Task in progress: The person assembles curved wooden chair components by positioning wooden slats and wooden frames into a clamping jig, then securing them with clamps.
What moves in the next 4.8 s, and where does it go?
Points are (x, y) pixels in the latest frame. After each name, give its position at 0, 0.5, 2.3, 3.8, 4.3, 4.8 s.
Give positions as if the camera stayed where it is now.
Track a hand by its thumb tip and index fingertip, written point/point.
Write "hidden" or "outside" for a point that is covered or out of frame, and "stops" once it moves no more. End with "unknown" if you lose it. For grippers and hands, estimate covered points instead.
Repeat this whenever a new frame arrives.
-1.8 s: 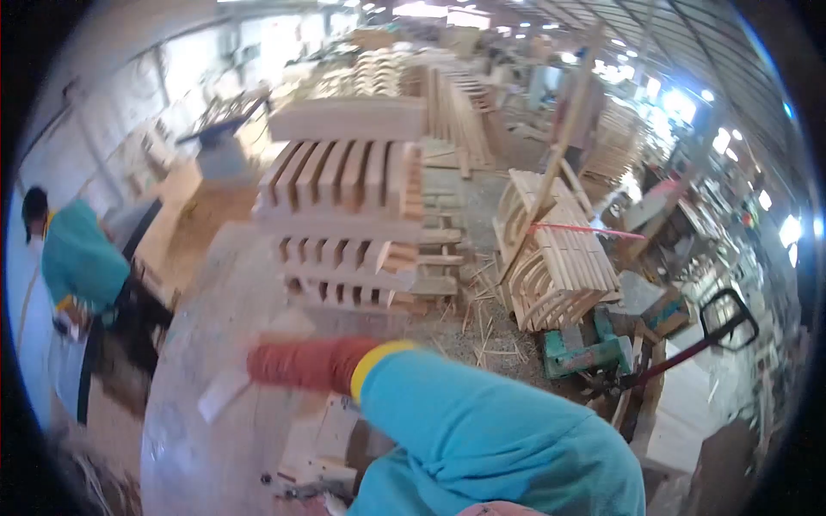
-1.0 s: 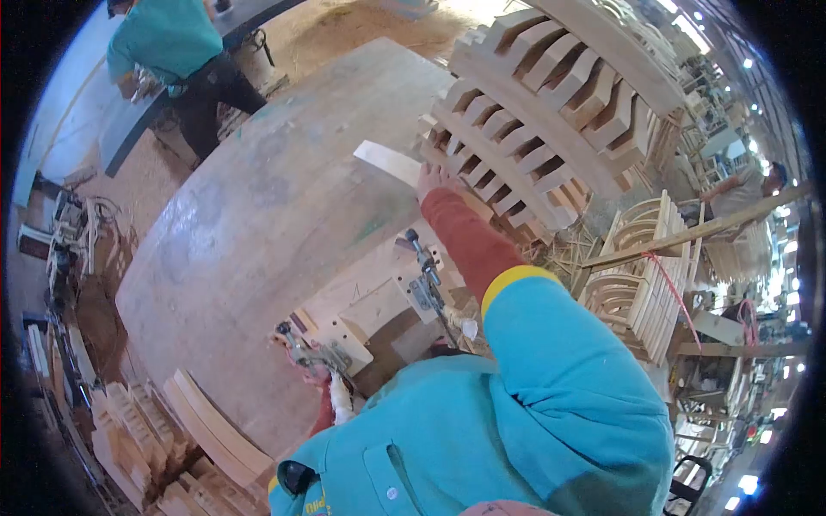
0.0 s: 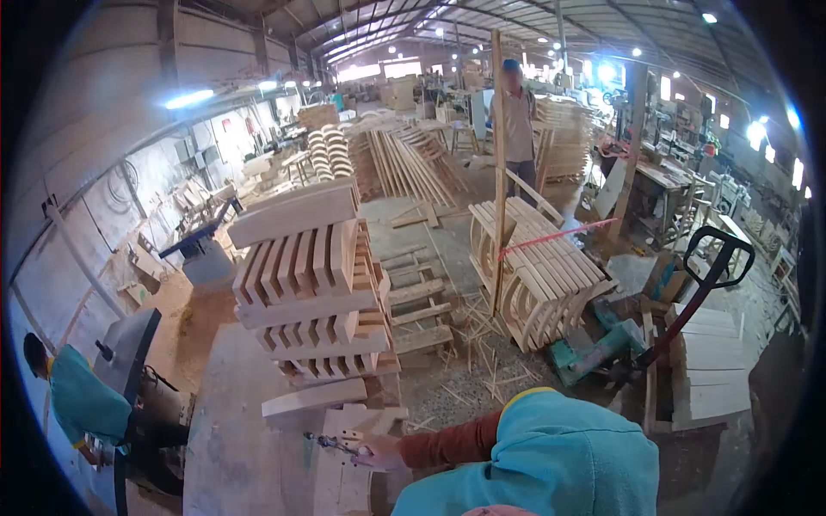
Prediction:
curved wooden slat: (294, 217) (294, 217) (294, 259) (267, 488) (226, 482) (220, 491)
wooden jig with metal toggle clamps: (346, 471) (339, 469) (347, 498) stops
left hand: (326, 488)/(311, 480) (311, 504)/(294, 496) outside/(197, 513) (259, 496)/(248, 481) (183, 465)/(176, 454) outside
right hand: (357, 458)/(363, 457) (344, 457)/(345, 455) (359, 255)/(342, 241) (313, 447)/(301, 446) (305, 455)/(284, 442) (252, 476)/(213, 476)

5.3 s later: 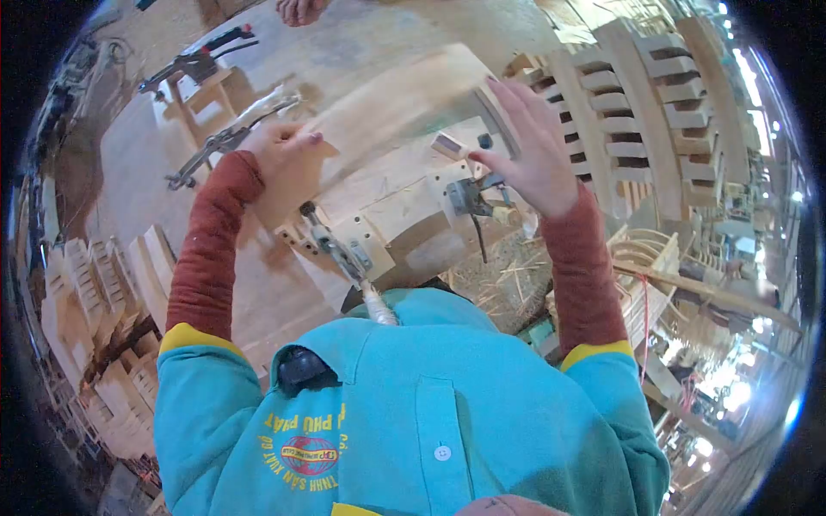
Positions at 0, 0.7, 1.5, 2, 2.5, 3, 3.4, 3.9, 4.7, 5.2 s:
curved wooden slat: (374, 119) (395, 162) (371, 172) (369, 172) (362, 179) (377, 173) (388, 170) (393, 167) (403, 158) (353, 199)
left hand: (318, 140)/(317, 137) (363, 175)/(365, 162) (354, 179)/(355, 165) (352, 176)/(350, 164) (338, 192)/(337, 178) (337, 193)/(338, 178) (336, 195)/(332, 182) (359, 171)/(358, 160) (366, 174)/(367, 158) (218, 193)/(226, 179)
right hand: (485, 151)/(493, 92) (502, 201)/(510, 188) (500, 209)/(499, 201) (501, 203)/(499, 202) (506, 206)/(501, 198) (495, 231)/(497, 210) (472, 220)/(482, 189) (485, 214)/(494, 210) (472, 212)/(483, 194) (466, 208)/(469, 197)

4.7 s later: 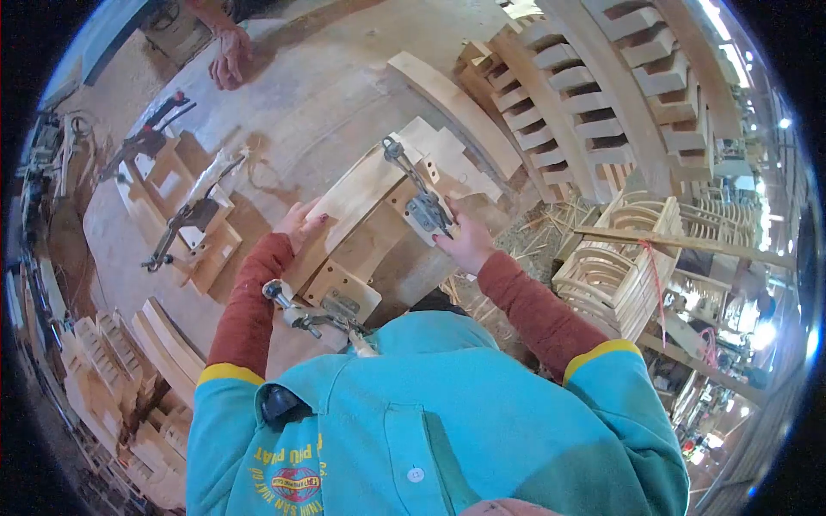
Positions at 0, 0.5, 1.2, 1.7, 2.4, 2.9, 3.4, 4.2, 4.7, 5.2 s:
curved wooden slat: (351, 200) (309, 257) (337, 220) (344, 215) (292, 210) (306, 157) (284, 129) stops
wooden jig with metal toggle clamps: (372, 235) (372, 235) (361, 236) (364, 240) (348, 195) (359, 144) (346, 119) stops
wooden jig with red-and-black handled clamp: (178, 200) (178, 200) (178, 200) (178, 200) (178, 200) (169, 199) (216, 276) (279, 331) (313, 330) (366, 242)
curved wooden slat: (145, 213) (145, 213) (145, 213) (145, 213) (145, 213) (150, 230) (187, 296) (248, 336) (277, 323) (338, 215)
left hand: (325, 219)/(324, 199) (187, 278)/(191, 261) (358, 332)/(324, 311) (352, 317)/(333, 309) (360, 274)/(355, 281) (215, 178)/(210, 172) (297, 324)/(283, 318) (294, 406)/(262, 416) (316, 409)/(278, 409) (315, 310)/(274, 293)
right hand: (439, 235)/(449, 211) (435, 229)/(436, 216) (435, 247)/(438, 245) (433, 256)/(433, 232) (385, 128)/(384, 107) (371, 69)/(365, 46) (243, 167)/(221, 148) (319, 334)/(307, 307) (367, 328)/(354, 302) (445, 255)/(435, 242)

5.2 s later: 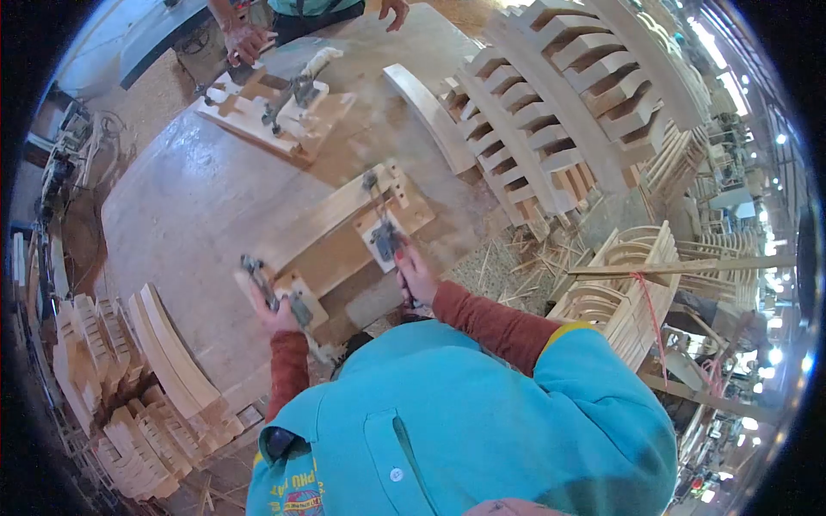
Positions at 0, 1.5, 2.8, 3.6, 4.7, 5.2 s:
curved wooden slat: (316, 224) (291, 233) (179, 301) (175, 353) hidden hidden
left hand: (283, 300)/(250, 279) (271, 272)/(240, 272) (190, 357)/(167, 358) (193, 373)/(173, 380) unknown
right hand: (398, 255)/(393, 246) (292, 304)/(300, 328) (300, 329)/(304, 355) (480, 171)/(454, 179) unknown

